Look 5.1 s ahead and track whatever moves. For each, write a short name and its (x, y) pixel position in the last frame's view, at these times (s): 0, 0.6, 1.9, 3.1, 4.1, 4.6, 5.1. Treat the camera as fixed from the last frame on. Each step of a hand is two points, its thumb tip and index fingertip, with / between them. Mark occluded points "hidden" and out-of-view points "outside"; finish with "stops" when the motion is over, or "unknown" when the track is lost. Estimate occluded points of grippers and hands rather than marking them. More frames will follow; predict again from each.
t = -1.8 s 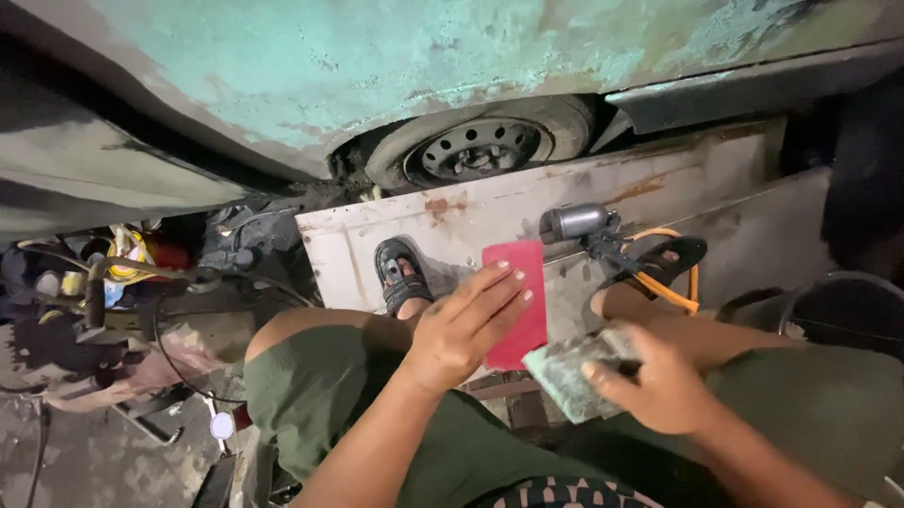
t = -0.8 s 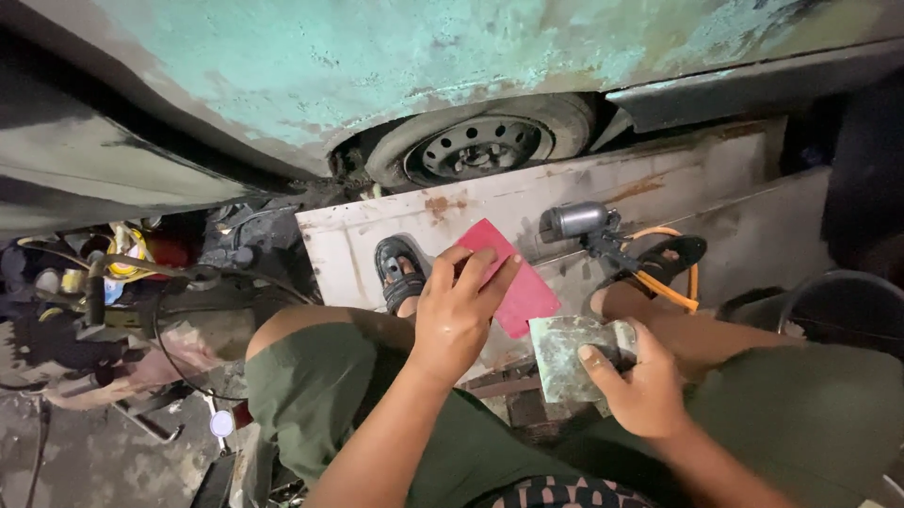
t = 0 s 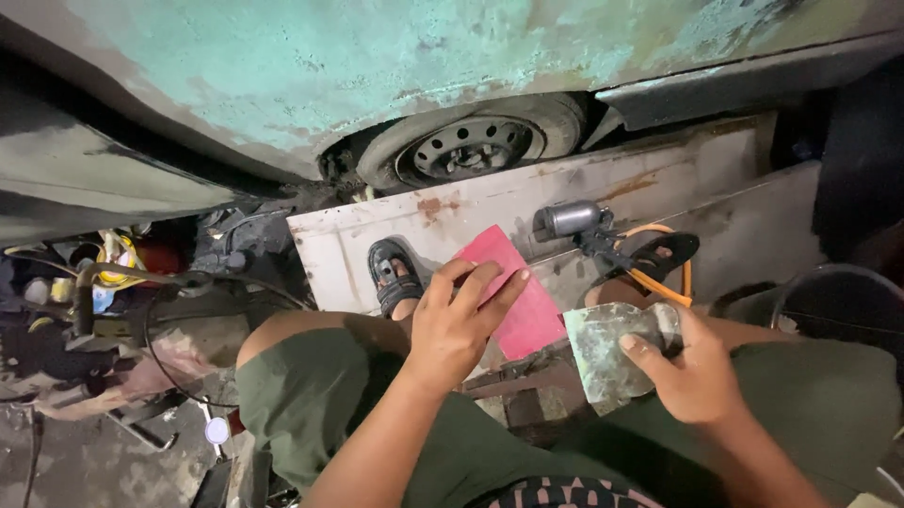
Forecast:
red plastic spreader: (513, 292) (518, 298) (563, 314) (552, 306) (551, 301) (538, 305) (541, 301)
filler-stained metal putty scraper: (620, 351) (566, 398) (644, 318) (550, 362) (553, 355) (578, 325) (566, 343)
left hand: (474, 284)/(520, 273) (491, 287)/(529, 279) (538, 335)/(557, 321) (494, 283)/(505, 306) (501, 287)/(528, 304) (507, 301)/(530, 326) (506, 295)/(531, 306)
right hand: (629, 339)/(642, 325) (574, 389)/(584, 353) (657, 315)/(675, 301) (554, 356)/(571, 337) (561, 355)/(576, 324) (577, 319)/(600, 296) (572, 346)/(591, 323)

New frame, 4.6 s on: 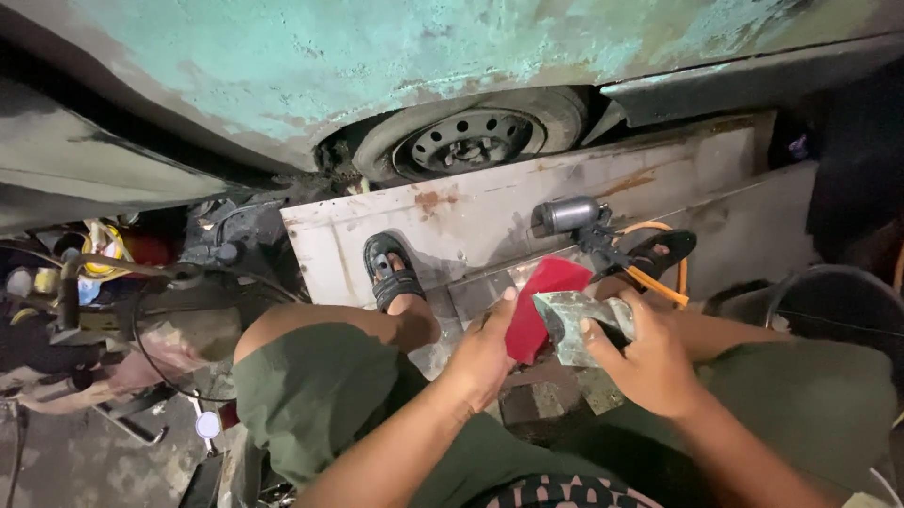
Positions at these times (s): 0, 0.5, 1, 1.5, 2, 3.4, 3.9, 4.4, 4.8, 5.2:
red plastic spreader: (541, 305) (544, 302) (543, 303) (538, 308) (538, 296) (501, 288) (519, 284) (503, 281) (514, 284) (559, 323)
filler-stained metal putty scraper: (582, 326) (568, 343) (591, 319) (632, 303) (546, 365) (628, 329) (575, 356) (592, 346) (588, 369) (623, 354)
left hand: (509, 301)/(532, 326) (510, 295)/(534, 306) (510, 287)/(531, 330) (509, 286)/(530, 299) (504, 284)/(523, 296) (504, 293)/(487, 274) (508, 292)/(505, 283) (495, 282)/(500, 258) (508, 287)/(514, 262) (551, 334)/(564, 326)
right hand: (581, 320)/(604, 297) (574, 347)/(593, 323) (599, 321)/(612, 321) (637, 290)/(674, 260) (551, 366)/(553, 342) (637, 319)/(662, 319) (580, 358)/(601, 347) (603, 346)/(643, 313) (600, 362)/(616, 343) (632, 342)/(610, 309)

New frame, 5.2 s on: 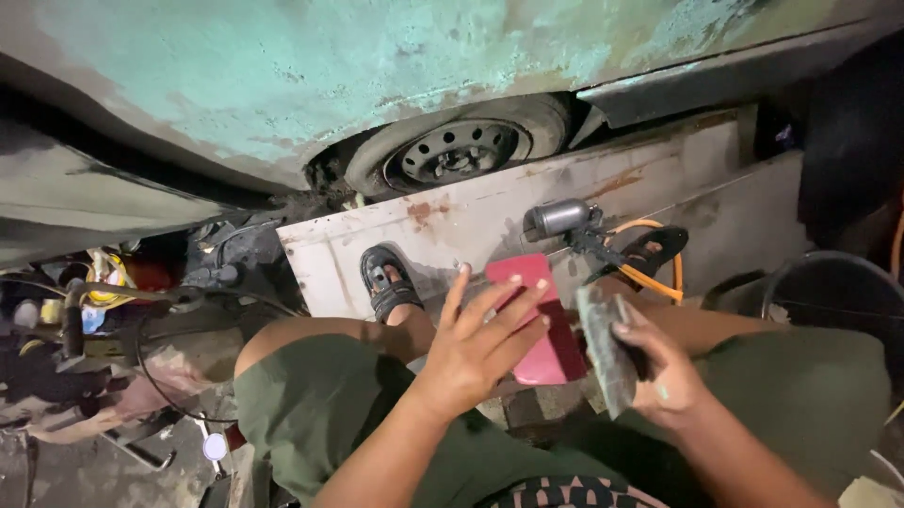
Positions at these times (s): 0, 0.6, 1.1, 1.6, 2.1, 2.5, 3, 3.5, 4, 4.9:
red plastic spreader: (537, 319) (510, 326) (506, 314) (512, 303) (500, 297) (505, 325) (501, 320) (509, 312) (551, 330) (487, 302)
filler-stained metal putty scraper: (607, 349) (567, 345) (543, 365) (542, 357) (540, 356) (583, 308) (557, 319) (591, 334) (602, 312) (615, 308)
left hand: (530, 331)/(542, 322) (504, 297)/(525, 301) (489, 291)/(479, 301) (491, 294)/(506, 284) (472, 283)/(485, 280) (476, 284)/(496, 310) (463, 282)/(485, 285) (497, 323)/(490, 331) (546, 351)/(539, 339) (451, 282)/(480, 288)
right hand: (615, 335)/(594, 305) (575, 338)/(579, 317) (549, 368)/(566, 347) (546, 350)/(559, 314) (548, 349)/(553, 323) (603, 325)/(600, 297) (592, 353)/(571, 335) (610, 328)/(608, 316) (616, 309)/(617, 315) (623, 315)/(636, 307)

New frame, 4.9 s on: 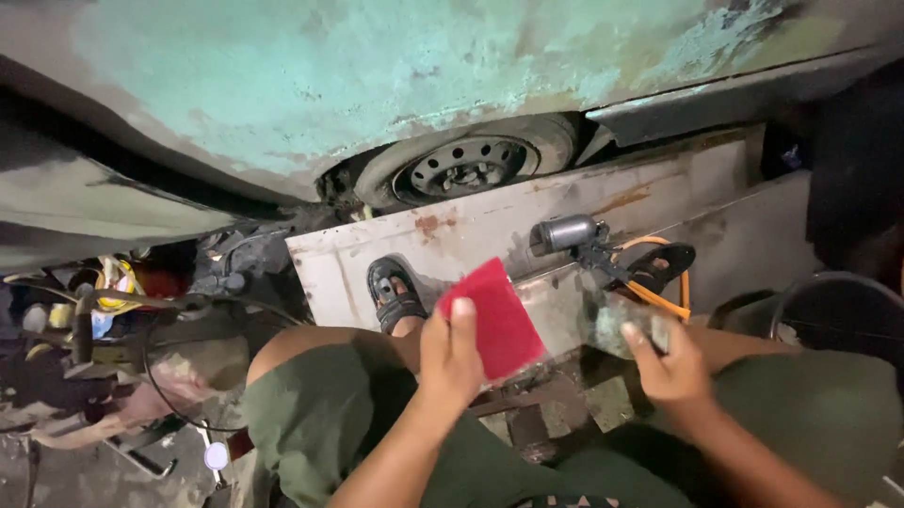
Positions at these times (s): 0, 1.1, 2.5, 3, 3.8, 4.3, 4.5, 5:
red plastic spreader: (494, 320) (527, 347) (539, 340) (503, 321) (546, 319) (504, 289) (504, 274) (502, 267)
filler-stained metal putty scraper: (621, 325) (598, 324) (612, 306) (583, 335) (621, 258) (700, 138) (710, 82) (731, 84)
left hand: (458, 301)/(487, 306) (508, 305)/(500, 339) (539, 324)/(527, 328) (470, 297)/(477, 286) (539, 337)/(519, 350) (469, 260)/(471, 259) (468, 248)/(472, 252) (465, 242)/(467, 247)
right hand: (629, 332)/(642, 324) (604, 339)/(600, 315) (642, 329)/(630, 292) (605, 370)/(576, 350) (644, 269)/(644, 239) (721, 140)/(719, 145) (725, 83)/(717, 81) (749, 82)/(743, 81)

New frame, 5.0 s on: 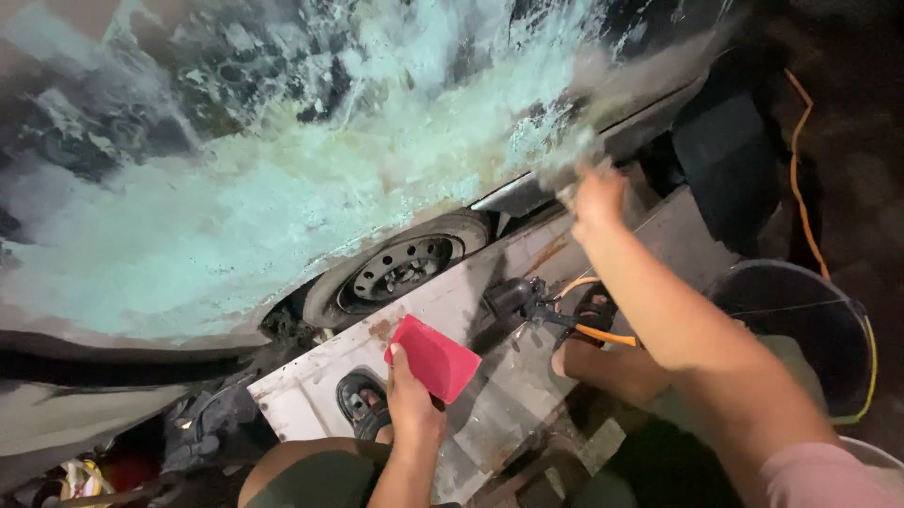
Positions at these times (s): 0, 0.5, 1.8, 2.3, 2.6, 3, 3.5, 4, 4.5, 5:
red plastic spreader: (435, 358) (448, 342) (460, 323) (437, 293) (411, 254) (404, 199) (215, 229) (236, 296) (229, 215) outside
filler-stained metal putty scraper: (571, 164) (553, 145) (502, 180) (488, 167) (606, 97) (533, 168) (580, 91) (479, 180) (387, 133) outside
left hand: (393, 347)/(402, 347) (409, 331)/(422, 331) (419, 308)/(431, 306) (407, 298)/(417, 302) (387, 258)/(394, 270) (412, 216)/(398, 235) (199, 229)/(166, 200) (196, 296)/(217, 293) (155, 213)/(171, 212) outside
right hand: (581, 160)/(579, 159) (556, 138)/(550, 137) (500, 205)/(509, 160) (508, 183)/(476, 166) (599, 113)/(598, 105) (540, 175)/(554, 172) (582, 91)/(592, 74) (488, 179)/(478, 181) (386, 158)/(406, 156) (373, 34)/outside

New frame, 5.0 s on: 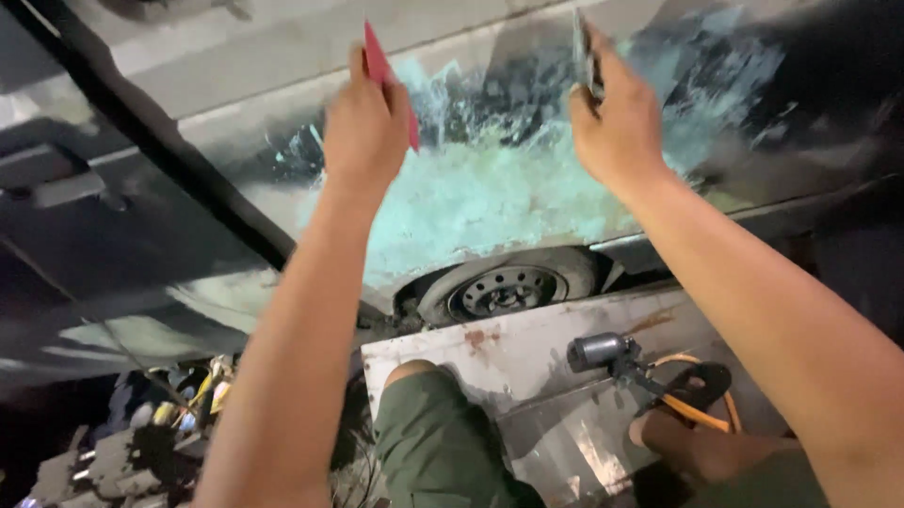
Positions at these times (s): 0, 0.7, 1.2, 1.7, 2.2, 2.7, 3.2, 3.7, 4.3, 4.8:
red plastic spreader: (387, 79) (441, 314) (433, 246) (438, 244) (495, 301) (549, 355) (580, 396) (520, 344) (550, 382) (559, 392)
filler-stained metal putty scraper: (585, 59) (537, 288) (614, 394) (621, 399) (635, 354) (608, 348) (617, 345) (595, 367) (588, 364) (607, 382)
left hand: (388, 85)/(375, 67) (422, 310)/(429, 313) (427, 243)/(429, 249) (433, 247)/(429, 247) (474, 304)/(479, 292) (539, 360)/(547, 360) (572, 410)/(569, 402) (492, 376)/(533, 342) (554, 398)/(547, 409) (546, 379)/(559, 397)
right hand: (575, 98)/(575, 47) (542, 304)/(524, 282) (621, 397)/(611, 393) (628, 404)/(622, 402) (658, 392)/(644, 355) (620, 339)/(621, 343) (630, 337)/(628, 331) (603, 375)/(604, 367) (598, 358)/(599, 358) (621, 373)/(623, 360)

